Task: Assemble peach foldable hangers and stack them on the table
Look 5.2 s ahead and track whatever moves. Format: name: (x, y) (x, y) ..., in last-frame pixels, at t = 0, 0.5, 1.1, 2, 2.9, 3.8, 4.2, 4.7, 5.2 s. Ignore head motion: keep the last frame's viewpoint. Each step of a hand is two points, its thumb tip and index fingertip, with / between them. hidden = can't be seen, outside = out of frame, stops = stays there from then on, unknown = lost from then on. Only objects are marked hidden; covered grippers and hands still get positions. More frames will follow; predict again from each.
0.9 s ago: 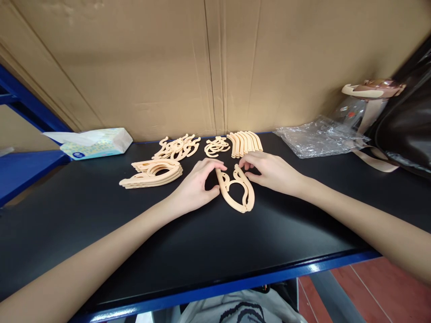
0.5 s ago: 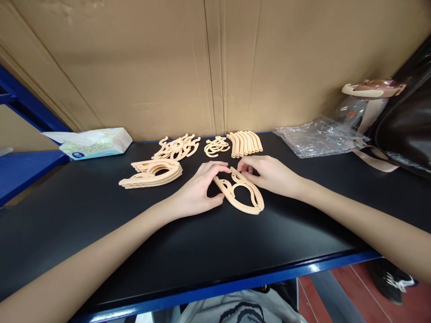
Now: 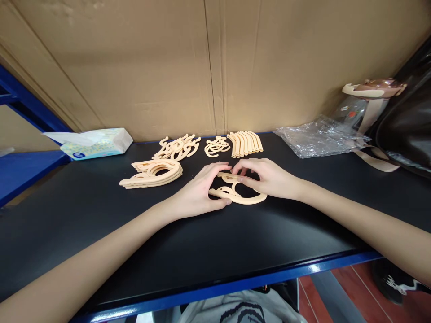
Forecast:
peach folded hanger: (240, 189) (236, 188) (231, 172) (228, 178) (194, 141) (155, 166) stops
left hand: (228, 200)/(233, 170) (232, 204)/(233, 168) (221, 187)/(230, 155) (229, 196)/(234, 160) (204, 155)/(195, 126) (157, 177)/(163, 155) stops
right hand: (237, 179)/(234, 178) (242, 175)/(232, 162) (238, 163)/(243, 174) (233, 177)/(239, 183) (237, 165)/(237, 172) (236, 176)/(236, 182) stops

